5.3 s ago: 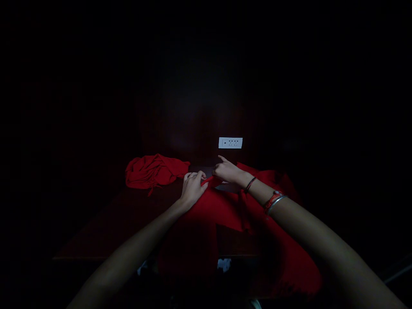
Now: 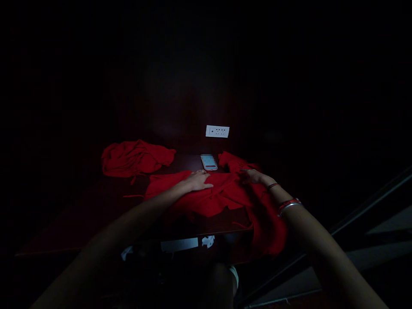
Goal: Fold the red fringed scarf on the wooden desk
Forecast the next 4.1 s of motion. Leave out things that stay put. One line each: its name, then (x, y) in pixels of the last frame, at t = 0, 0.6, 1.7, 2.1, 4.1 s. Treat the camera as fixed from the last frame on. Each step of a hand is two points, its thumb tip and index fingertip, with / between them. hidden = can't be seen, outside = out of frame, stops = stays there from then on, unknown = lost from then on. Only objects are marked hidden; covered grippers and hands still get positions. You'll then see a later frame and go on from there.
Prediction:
red fringed scarf: (203, 194) (200, 188) (181, 160) (207, 184) (180, 187)
left hand: (211, 186)/(209, 177) (199, 166)/(203, 165) (191, 115)/(191, 117) (184, 168)/(182, 166) (181, 174)/(174, 166)

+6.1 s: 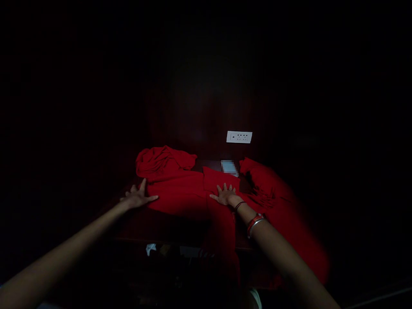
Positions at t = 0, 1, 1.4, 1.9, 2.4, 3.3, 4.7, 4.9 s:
left hand: (158, 192)/(147, 178) (149, 188)/(155, 182) (134, 210)/(150, 198) (214, 198)/(211, 185) (220, 204)/(223, 203) (226, 206)/(228, 194) (214, 215)/(216, 204) unknown

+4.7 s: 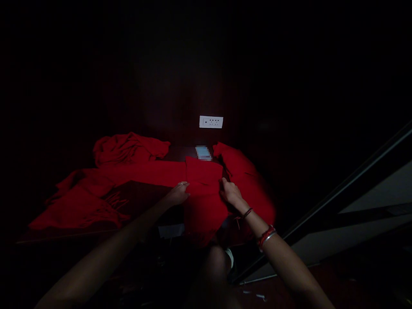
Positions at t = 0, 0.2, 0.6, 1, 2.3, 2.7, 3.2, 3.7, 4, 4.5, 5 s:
right hand: (223, 190)/(220, 182) (222, 187)/(218, 179) (219, 183)/(215, 178) (212, 190)/(209, 182) (222, 183)/(220, 176) (222, 185)/(222, 177) (222, 184)/(220, 179) (221, 184)/(220, 179) (222, 188)/(221, 181) (222, 182)/(216, 179) (218, 182)/(215, 181)

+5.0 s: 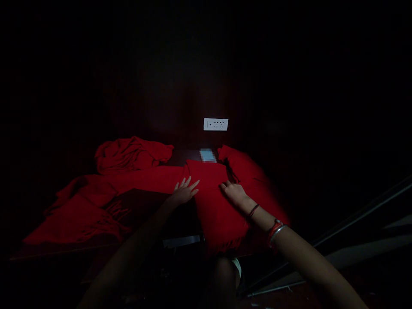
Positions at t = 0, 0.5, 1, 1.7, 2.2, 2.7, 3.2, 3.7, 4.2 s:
left hand: (198, 190)/(198, 181) (199, 187)/(197, 176) (199, 188)/(194, 175) (189, 183)/(180, 175) (191, 186)/(180, 177) (190, 187)/(178, 176) (197, 188)/(184, 178) (196, 189)/(187, 178) (190, 192)/(183, 181)
right hand: (225, 189)/(221, 188) (221, 186)/(220, 185) (204, 183)/(209, 174) (197, 179)/(189, 181) (196, 173)/(194, 178) unknown

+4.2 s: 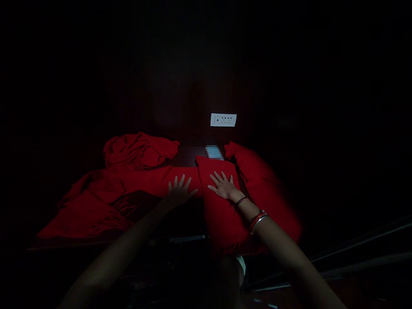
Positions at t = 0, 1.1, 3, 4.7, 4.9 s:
red fringed scarf: (177, 179) (177, 180) hidden (175, 190) (176, 190)

